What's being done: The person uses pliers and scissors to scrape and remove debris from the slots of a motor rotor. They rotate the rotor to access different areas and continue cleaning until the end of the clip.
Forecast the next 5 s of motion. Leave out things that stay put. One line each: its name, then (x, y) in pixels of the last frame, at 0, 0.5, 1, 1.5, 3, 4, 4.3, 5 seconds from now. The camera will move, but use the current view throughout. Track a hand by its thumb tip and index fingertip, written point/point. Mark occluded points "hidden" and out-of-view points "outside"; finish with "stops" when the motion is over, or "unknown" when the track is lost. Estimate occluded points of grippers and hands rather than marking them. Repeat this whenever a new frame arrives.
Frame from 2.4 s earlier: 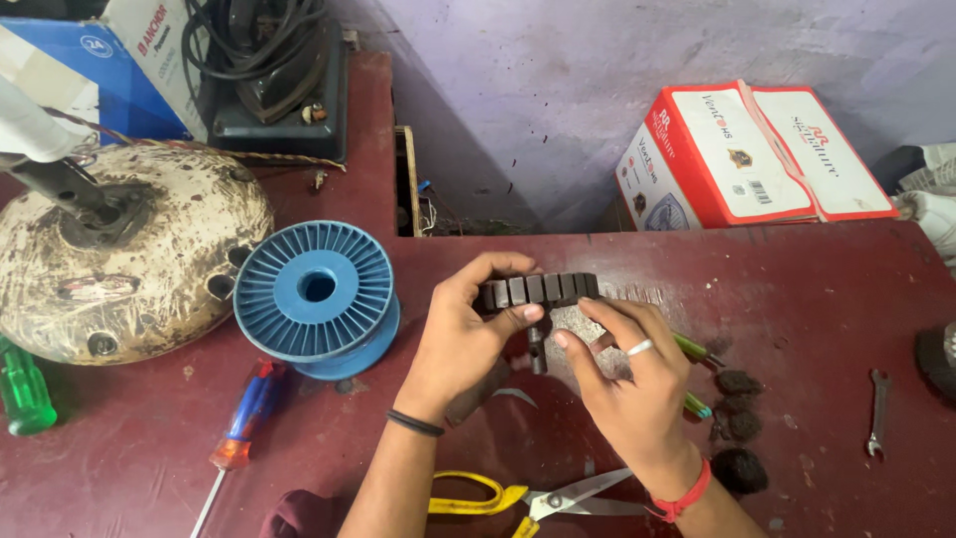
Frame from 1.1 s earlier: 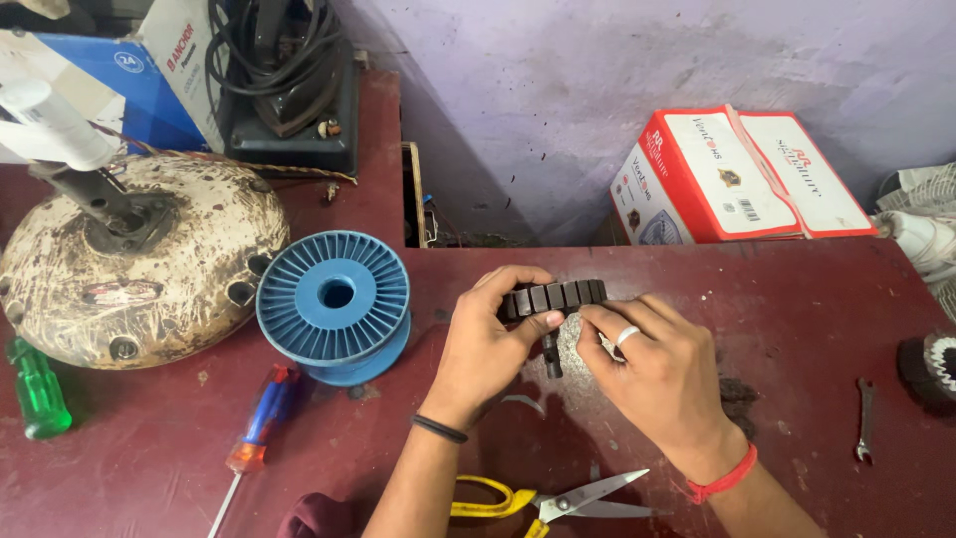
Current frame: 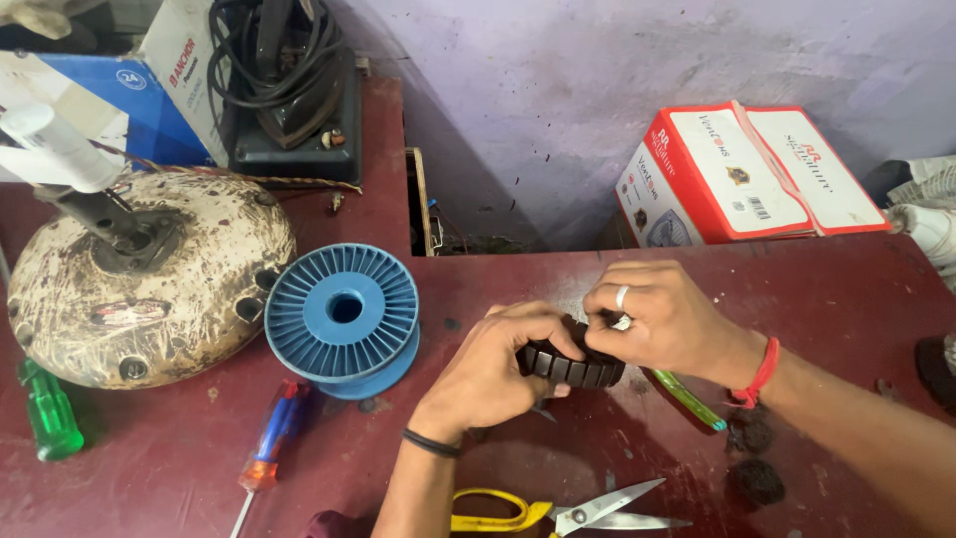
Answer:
dark slotted motor rotor: (571, 359) (569, 361) (548, 363) (576, 354) (558, 325) (571, 332) (579, 333) (580, 335)
left hand: (566, 394)/(573, 354) (547, 389)/(538, 347) (529, 378)/(531, 345) (555, 394)/(562, 336) (549, 321)/(540, 283) (574, 334)/(561, 296) (578, 340)/(567, 290) (585, 342)/(572, 289)
right hand: (595, 324)/(602, 313) (591, 333)/(597, 340) (560, 346)/(565, 325) (734, 398)/(730, 380) (598, 309)/(604, 281) (603, 326)/(610, 298) (611, 328)/(623, 309) (609, 330)/(621, 305)

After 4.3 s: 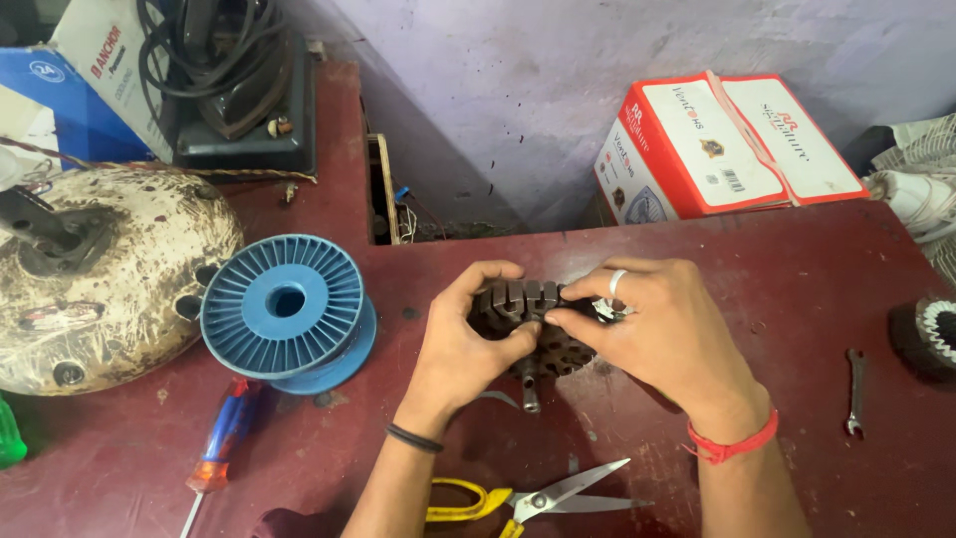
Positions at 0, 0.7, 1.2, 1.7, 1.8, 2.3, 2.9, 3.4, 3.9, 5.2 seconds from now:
dark slotted motor rotor: (530, 324) (531, 326) (531, 326) (533, 322) (534, 323) (501, 306) (502, 311) (503, 312) (509, 315) (513, 316)
green-handled pliers: (609, 309) (609, 309) (609, 309) (609, 309) (609, 309) (620, 339) (638, 288) (558, 353) stops
left hand: (532, 332)/(520, 281) (537, 333)/(523, 279) (539, 332)/(519, 295) (542, 327)/(524, 289) (536, 316)/(523, 288) (451, 269)/(462, 263) (470, 275)/(471, 269) (479, 283)/(472, 278) (494, 290)/(495, 275) (495, 289)/(497, 273)
right hand: (559, 318)/(571, 298) (557, 320)/(569, 293) (558, 325)/(569, 295) (563, 316)/(573, 289) (575, 309)/(580, 287) (637, 377)/(639, 335) (635, 321)/(610, 295) (586, 395)/(547, 376) (575, 386)/(539, 377) (568, 399)/(539, 391)

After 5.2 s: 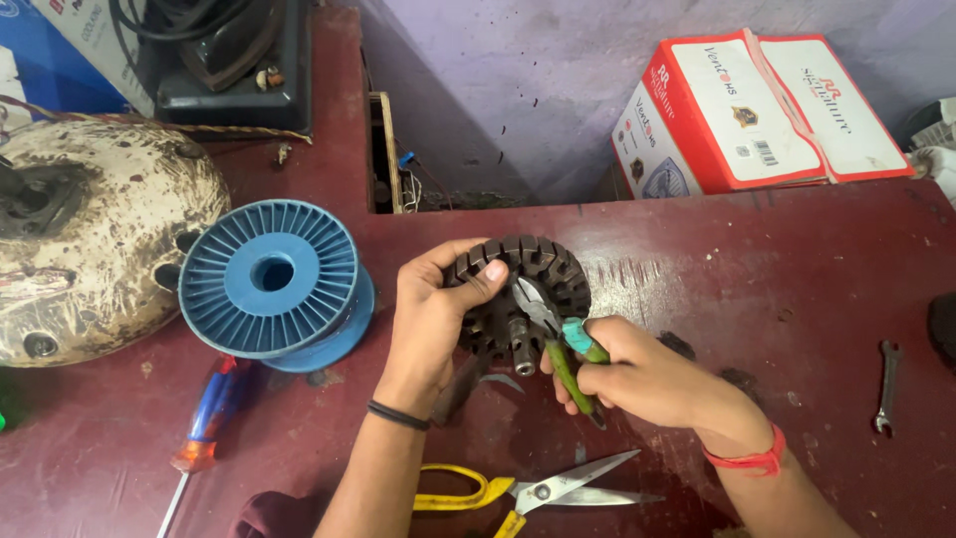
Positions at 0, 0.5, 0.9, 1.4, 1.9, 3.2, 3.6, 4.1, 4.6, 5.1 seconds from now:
green-handled pliers: (562, 338) (566, 342) (552, 346) (562, 348) (559, 346) (563, 344) (562, 347) (556, 353) (573, 362) (567, 364)
right hand: (577, 387)/(545, 377) (569, 389)/(557, 387) (523, 417)/(551, 400) (585, 394)/(546, 380) (585, 395)/(545, 382) (579, 392)/(549, 368) (587, 394)/(546, 375) (518, 419)/(557, 403) (589, 427)/(547, 407) (592, 426)/(540, 399)

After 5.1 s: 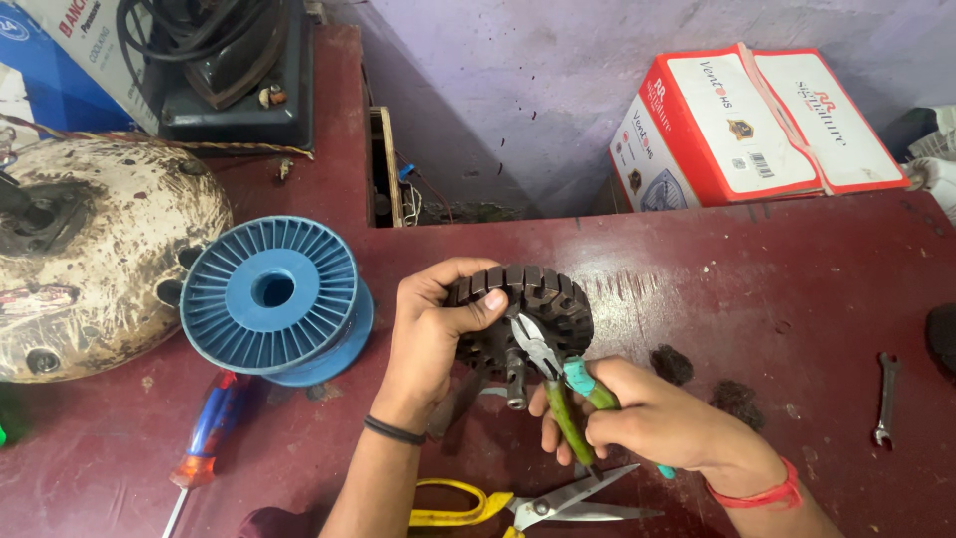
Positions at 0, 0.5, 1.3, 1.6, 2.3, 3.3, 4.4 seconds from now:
green-handled pliers: (565, 378) (561, 375) (547, 358) (547, 359) (553, 368) (567, 359) (581, 355)
left hand: (505, 295)/(505, 278) (502, 292)/(503, 271) (490, 275)/(495, 259) (480, 277)/(485, 264) (482, 277)/(488, 263) (488, 276)/(493, 266) (512, 302)/(507, 265)
right hand: (591, 438)/(539, 411) (559, 433)/(535, 416) (518, 429)/(552, 416) (555, 406)/(573, 391) (580, 432)/(542, 421) (604, 423)/(571, 401) (615, 414)/(565, 401)

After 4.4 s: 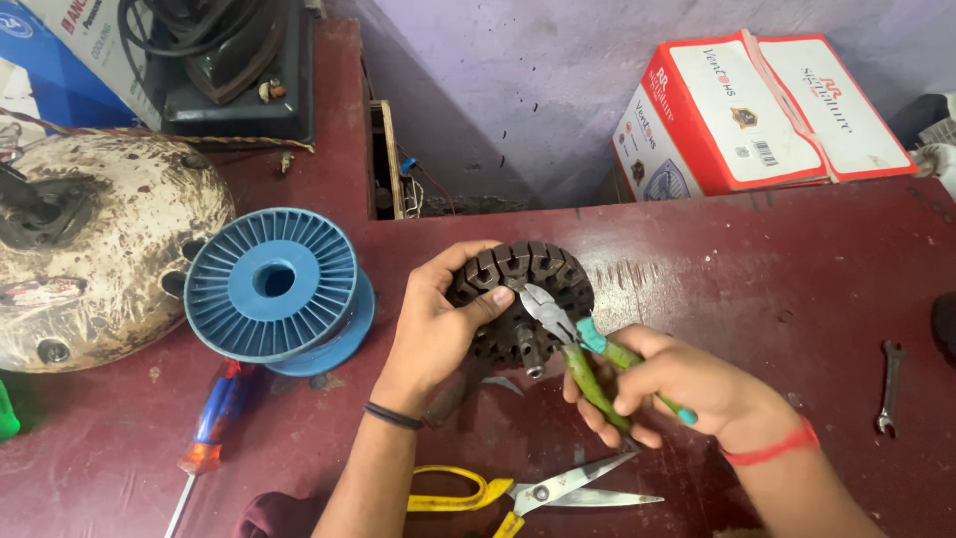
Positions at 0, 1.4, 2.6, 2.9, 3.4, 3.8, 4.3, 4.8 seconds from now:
green-handled pliers: (581, 345) (558, 338) (565, 349) (564, 347) (576, 363) (563, 356) (563, 360) (557, 350)
left hand: (512, 293)/(507, 256) (506, 288)/(496, 252) (504, 284)/(503, 262) (506, 282)/(503, 263) (511, 294)/(518, 273) (500, 284)/(503, 268) (502, 284)/(505, 268) (491, 277)/(489, 255)
right hand: (615, 404)/(566, 391) (581, 381)/(586, 367) (591, 403)/(556, 385) (581, 404)/(563, 385) (594, 418)/(563, 407) (579, 409)/(555, 404) (553, 420)/(544, 408) (550, 397)/(537, 402)

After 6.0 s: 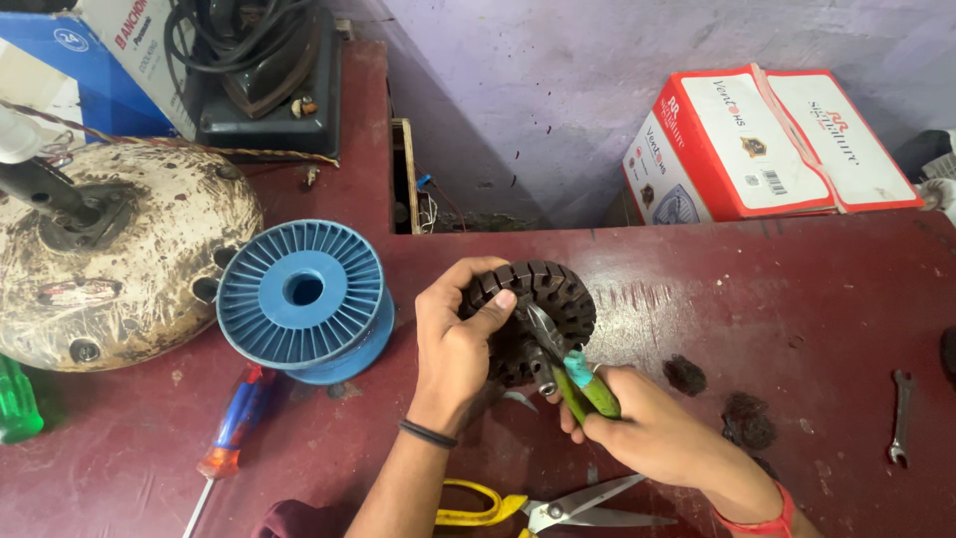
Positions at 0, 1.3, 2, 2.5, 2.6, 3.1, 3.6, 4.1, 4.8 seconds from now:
dark slotted motor rotor: (527, 320) (525, 323) (527, 326) (530, 328) (529, 327) (529, 328) (526, 325) (530, 331) (524, 339)
green-handled pliers: (568, 368) (568, 371) (570, 369) (587, 375) (581, 377) (576, 380) (566, 379) (561, 379) (570, 381)
right hand: (579, 421)/(566, 420) (591, 428)/(555, 415) (584, 420)/(574, 409) (611, 426)/(564, 408) (604, 430)/(560, 409) (587, 427)/(568, 424) (567, 434)/(549, 431) (532, 441)/(558, 434) (580, 441)/(555, 411)

